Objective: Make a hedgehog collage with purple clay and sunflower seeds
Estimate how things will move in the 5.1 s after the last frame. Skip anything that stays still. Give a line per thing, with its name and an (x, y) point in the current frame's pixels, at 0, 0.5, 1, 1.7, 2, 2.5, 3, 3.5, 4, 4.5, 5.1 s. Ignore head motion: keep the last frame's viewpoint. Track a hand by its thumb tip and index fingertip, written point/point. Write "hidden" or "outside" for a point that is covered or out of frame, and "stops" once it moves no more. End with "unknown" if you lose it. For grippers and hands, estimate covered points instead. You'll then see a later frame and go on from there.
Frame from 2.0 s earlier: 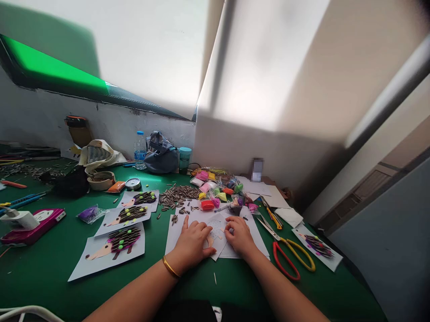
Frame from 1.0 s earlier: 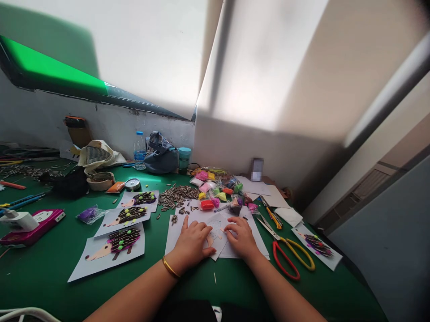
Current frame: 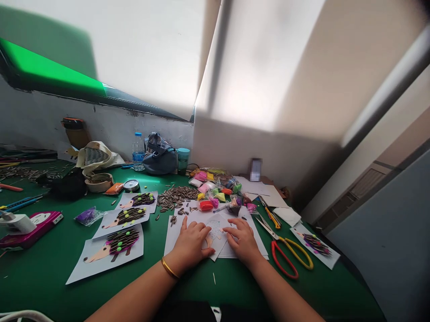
right hand: (230, 234)/(223, 230) (230, 233)/(223, 229) (239, 229)/(232, 221) (236, 235)/(226, 231) (236, 236)/(226, 230) (238, 236)/(227, 230) (238, 236)/(227, 230) (236, 237)/(226, 230) (241, 235)/(231, 226) (238, 238)/(227, 232) (240, 235)/(232, 232)

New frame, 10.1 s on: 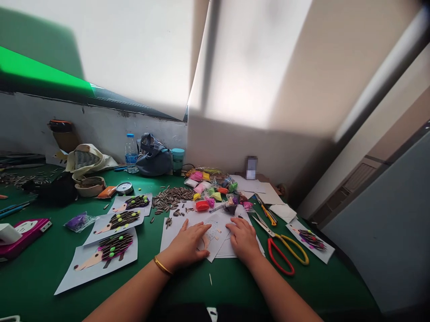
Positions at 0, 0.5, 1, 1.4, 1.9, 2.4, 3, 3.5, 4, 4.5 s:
left hand: (206, 255)/(212, 226) (207, 254)/(212, 227) (222, 233)/(225, 229) (222, 231)/(227, 229) (221, 229)/(228, 229) (219, 227)/(224, 228) (218, 228)/(222, 233) (219, 228)/(222, 233) (220, 226)/(224, 229) (208, 225)/(218, 218)

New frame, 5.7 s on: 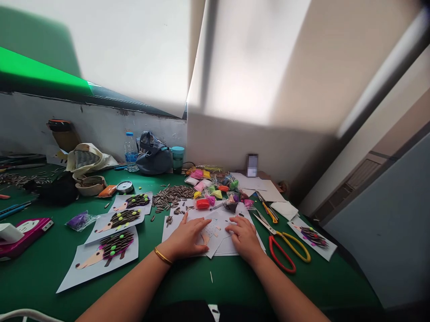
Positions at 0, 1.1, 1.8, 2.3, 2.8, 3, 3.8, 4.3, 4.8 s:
right hand: (235, 234)/(226, 231) (236, 233)/(225, 229) (237, 233)/(226, 224) (237, 233)/(226, 229) (235, 232)/(227, 227) (231, 228)/(227, 228) (229, 232)/(222, 230) (225, 235)/(219, 234) (225, 235)/(219, 235)

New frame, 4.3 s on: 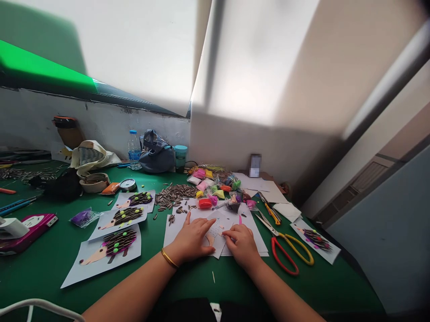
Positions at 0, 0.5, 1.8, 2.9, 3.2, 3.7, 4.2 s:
right hand: (227, 235)/(221, 234) (228, 234)/(222, 235) (228, 237)/(221, 236) (227, 236)/(222, 235) (229, 238)/(223, 237) (228, 239)/(221, 236) (233, 231)/(222, 223)

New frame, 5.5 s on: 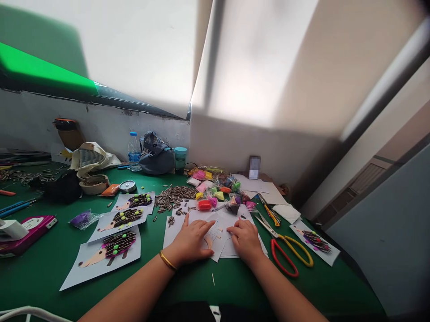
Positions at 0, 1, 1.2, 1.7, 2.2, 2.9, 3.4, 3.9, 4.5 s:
left hand: (211, 253)/(216, 223) (211, 246)/(216, 222) (212, 241)/(215, 221) (217, 229)/(212, 231) (221, 230)/(225, 230) (221, 230)/(223, 230) (221, 229)/(223, 230) (220, 229)/(227, 220) (211, 257)/(219, 225)

